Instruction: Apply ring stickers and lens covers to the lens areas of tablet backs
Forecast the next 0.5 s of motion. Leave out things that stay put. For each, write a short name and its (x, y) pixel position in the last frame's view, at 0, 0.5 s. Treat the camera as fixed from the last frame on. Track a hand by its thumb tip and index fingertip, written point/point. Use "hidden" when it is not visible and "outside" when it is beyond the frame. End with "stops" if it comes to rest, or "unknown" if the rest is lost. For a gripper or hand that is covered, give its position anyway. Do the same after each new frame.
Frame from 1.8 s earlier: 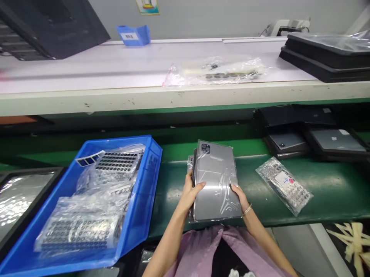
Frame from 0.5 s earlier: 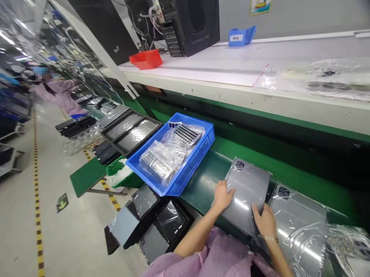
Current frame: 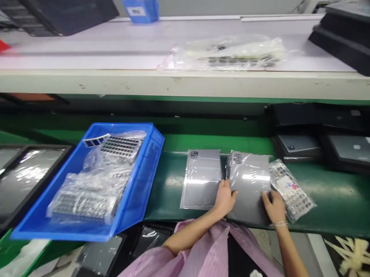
left hand: (236, 193)/(234, 182) (195, 177)/(191, 168)

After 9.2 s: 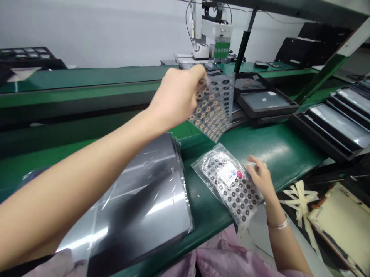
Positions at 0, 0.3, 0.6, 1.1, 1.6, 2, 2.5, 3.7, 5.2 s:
labeled bag of ring stickers: (230, 183) (230, 183) (230, 182) (232, 178) (242, 190) (238, 169) (224, 172) (230, 171) (219, 179)
sheet of ring stickers: (213, 106) (282, 124) (264, 155) stops
left hand: (196, 88)/(207, 90) (254, 107)/(262, 105) (220, 153)/(218, 149) (241, 160)/(252, 163) (236, 198)/(273, 169) (240, 149)/(230, 143) (214, 156)/(221, 161) (216, 148)/(213, 152) (195, 167)/(195, 162)
right hand: (249, 166)/(248, 157) (294, 159)/(286, 162) (283, 168)/(288, 171) (242, 185)/(249, 170) (248, 183)/(246, 170) (257, 180)/(257, 169) (244, 157)/(238, 160) (246, 158)/(239, 162) (214, 183)/(208, 174)

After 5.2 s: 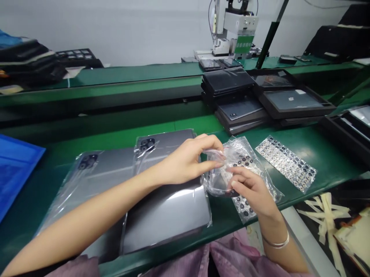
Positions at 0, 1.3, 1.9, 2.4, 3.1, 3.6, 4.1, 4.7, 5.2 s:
small zip bag of black lens covers: (220, 172) (230, 165) (238, 170) (244, 169) (245, 160) (247, 164) (246, 168) (247, 172) (242, 171)
left hand: (221, 164)/(221, 160) (220, 132)/(219, 144) (228, 169)/(231, 172) (225, 170)/(250, 164) (230, 172)/(245, 148) (226, 174)/(230, 170) (218, 168)/(243, 163) (227, 183)/(225, 188) (222, 185)/(234, 186)
right hand: (235, 182)/(229, 172) (258, 170)/(251, 173) (264, 170)/(262, 183) (278, 166)/(269, 171) (258, 176)/(256, 171) (260, 178)/(259, 176) unknown

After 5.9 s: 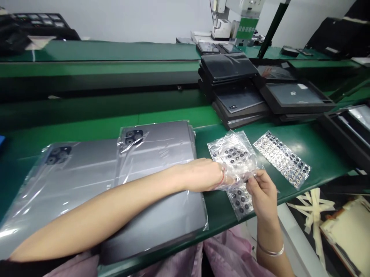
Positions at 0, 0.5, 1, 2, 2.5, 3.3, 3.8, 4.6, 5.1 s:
small zip bag of black lens covers: (242, 171) (241, 175) (240, 173) (243, 172) (243, 181) (224, 192) stops
clear protective film: hidden hidden hidden hidden hidden (141, 207) (147, 206) outside (85, 221)
left hand: (222, 184)/(229, 185) (225, 192)/(235, 182) (221, 184)/(223, 187) (226, 173)/(223, 179) (175, 143)/(173, 153) (98, 257)/(118, 250) (103, 253)/(118, 242) (35, 237)/(74, 228) (31, 245)/(74, 234)
right hand: (250, 176)/(250, 178) (250, 179)/(251, 179) (250, 180)/(251, 179) (234, 175)/(234, 157) (252, 158)/(253, 157) (162, 130)/(164, 133) (155, 127)/(162, 127) unknown

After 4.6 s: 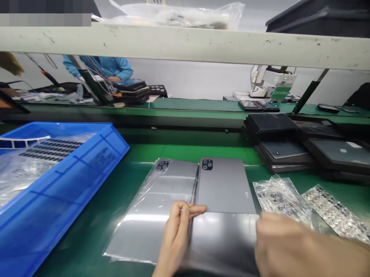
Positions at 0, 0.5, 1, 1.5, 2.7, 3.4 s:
clear protective film: (225, 239) (222, 204) (217, 205) (210, 212) stops
left hand: (182, 208)/(184, 214) (173, 214)/(179, 219) (174, 218)/(180, 225) (118, 222)/(120, 220) (130, 219)/(138, 222) (161, 257)/(174, 245)

